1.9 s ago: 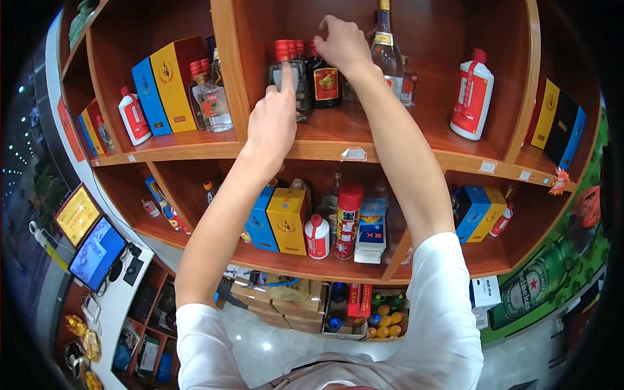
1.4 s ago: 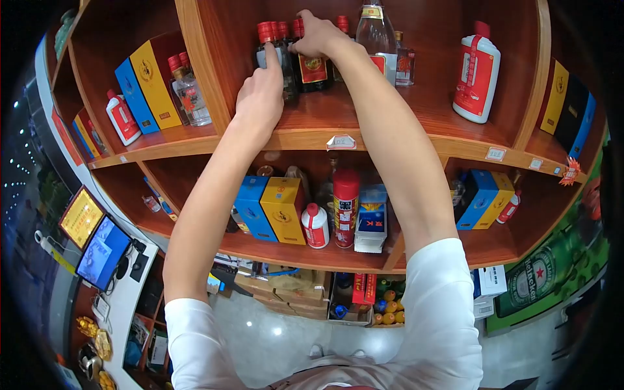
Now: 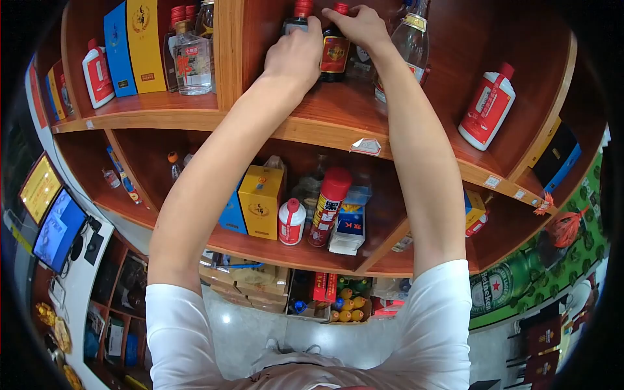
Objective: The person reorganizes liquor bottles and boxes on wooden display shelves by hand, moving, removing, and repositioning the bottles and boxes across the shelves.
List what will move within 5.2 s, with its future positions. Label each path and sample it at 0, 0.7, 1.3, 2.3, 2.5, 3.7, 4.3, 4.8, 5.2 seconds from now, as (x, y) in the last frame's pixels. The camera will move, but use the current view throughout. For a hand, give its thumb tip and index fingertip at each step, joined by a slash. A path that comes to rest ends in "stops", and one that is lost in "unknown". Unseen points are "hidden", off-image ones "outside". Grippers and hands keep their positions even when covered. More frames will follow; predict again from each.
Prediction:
pair of dark red-capped liquor bottles: (334, 51) (348, 53) (350, 56) (393, 78) (435, 94) (439, 92) stops
left hand: (311, 60)/(308, 27) (344, 68)/(313, 41) (355, 74)/(319, 35) (348, 35)/(343, 34) (345, 52)/(338, 48) (354, 63)/(358, 52) (364, 64)/(362, 46) (396, 71)/(395, 38) (403, 87)/(394, 34)
right hand: (326, 14)/(352, 13) (330, 17)/(335, 25) (325, 22)/(326, 27) (377, 31)/(380, 39) (429, 45)/(426, 51) (439, 57)/(439, 64) (438, 59)/(438, 63) (443, 57)/(438, 62) (443, 56)/(441, 65)

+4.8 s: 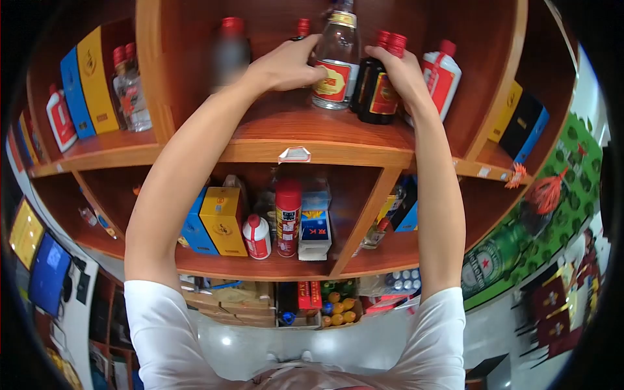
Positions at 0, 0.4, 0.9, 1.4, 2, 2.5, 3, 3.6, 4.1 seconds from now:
left hand: (323, 73)/(322, 39) (331, 87)/(320, 36) (336, 87)/(325, 37) (339, 82)/(323, 39) (338, 82)/(320, 38) (339, 71)/(318, 38) (330, 60)/(315, 53) (288, 144)/(276, 141) (272, 138)/(264, 136)
right hand: (371, 48)/(370, 54) (370, 47)/(371, 56) (373, 50)/(377, 54) (371, 47)/(374, 51) (374, 48)/(372, 54) (376, 40)/(375, 46) (391, 37)/(426, 28) (383, 100)/(391, 101) (370, 146)/(379, 152)

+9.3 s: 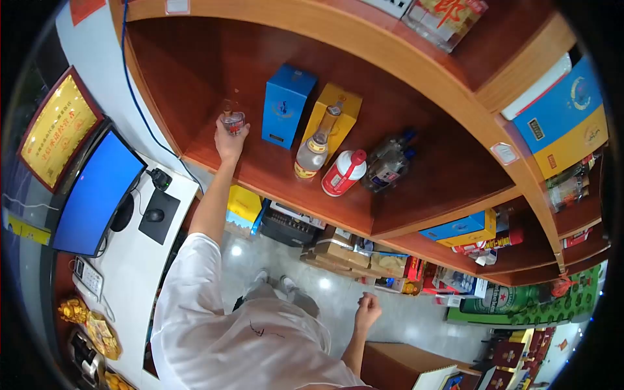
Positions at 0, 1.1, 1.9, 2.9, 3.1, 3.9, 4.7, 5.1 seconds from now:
small clear glass bottle with red character label: (232, 119) (469, 320) (578, 263) (599, 217) (592, 203) hidden hidden hidden
left hand: (248, 126)/(224, 114) (468, 331)/(474, 314) (573, 270)/(581, 259) (592, 226)/(599, 212) (584, 220)/(588, 205) (576, 228)/(581, 205) (578, 235)/(582, 211) (575, 227)/(582, 202)
right hand: (370, 295)/(365, 295) (409, 354)/(406, 351) (490, 319)/(487, 318) unknown

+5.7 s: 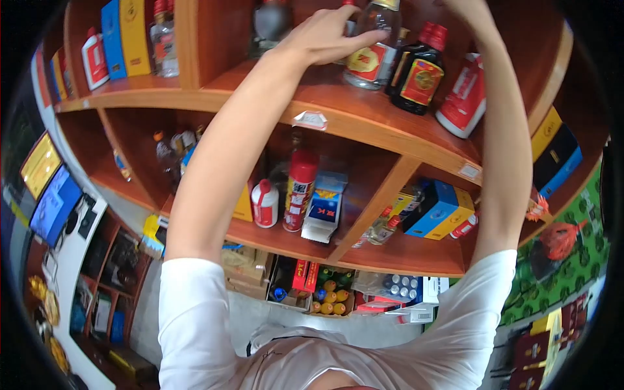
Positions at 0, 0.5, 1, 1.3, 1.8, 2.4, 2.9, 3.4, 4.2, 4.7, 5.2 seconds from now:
blue liquor box: (205, 176) (205, 176) (205, 176) (205, 176) (205, 176) (207, 173) (195, 179) (148, 189) (153, 201) (97, 197) (87, 150)
yellow liquor box with red sides: (244, 203) (244, 203) (244, 203) (244, 203) (231, 193) (238, 182) (235, 204) (235, 191) (242, 186) (228, 194) (149, 238)
left hand: (380, 40)/(358, 16) (324, 3)/(324, 10) (197, 320)/(202, 321) (150, 319)/(150, 314) (162, 299)/(163, 293) (198, 176)/(212, 141) (179, 185)/(189, 155) (131, 192)/(136, 166) (134, 202)/(142, 188) (81, 204)/(88, 167) (83, 156)/(85, 131)
right hand: outside (352, 123)/(367, 120) (349, 101)/(363, 113) (155, 210)/(165, 211) (203, 179)/(216, 139) (198, 187)/(206, 155) (201, 207)/(199, 162) (203, 190)/(203, 147) (216, 186)/(221, 145) (191, 189)/(198, 144) (100, 221)/(116, 173)

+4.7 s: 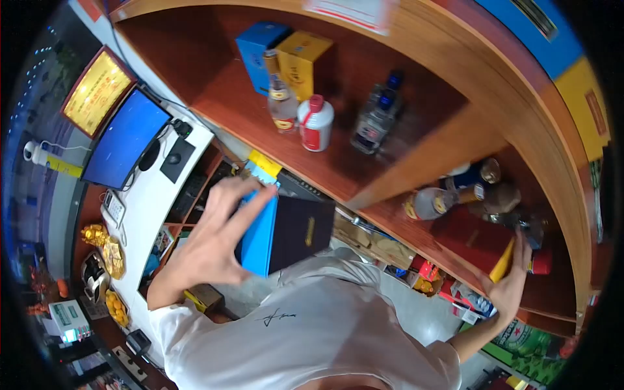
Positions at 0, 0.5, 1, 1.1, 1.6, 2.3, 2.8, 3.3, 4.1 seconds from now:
blue liquor box: (283, 232) (194, 78) (215, 49) (218, 48) (208, 45) stops
yellow liquor box with red sides: (476, 244) (369, 295) (264, 250) (270, 250) (304, 251) (273, 233) (174, 126) (237, 69) (262, 67)
blue liquor box: (259, 57) (259, 57) (259, 57) (259, 57) (258, 62) (230, 53) stops
left hand: (252, 266)/(271, 188) (189, 91)/(192, 45) (207, 50)/(229, 14) (205, 50)/(227, 14) (247, 67)/(279, 29) (216, 57)/(247, 32) (201, 76)/(211, 58) (225, 100)/(227, 73) (262, 89)/(264, 78)
right hand: (483, 274)/(516, 228) (354, 334)/(424, 271) (244, 293)/(290, 227) (250, 290)/(294, 226) (292, 287)/(331, 231) (266, 262)/(292, 209) (166, 145)/(173, 85) (198, 68)/(209, 27) (230, 30)/(247, 22)

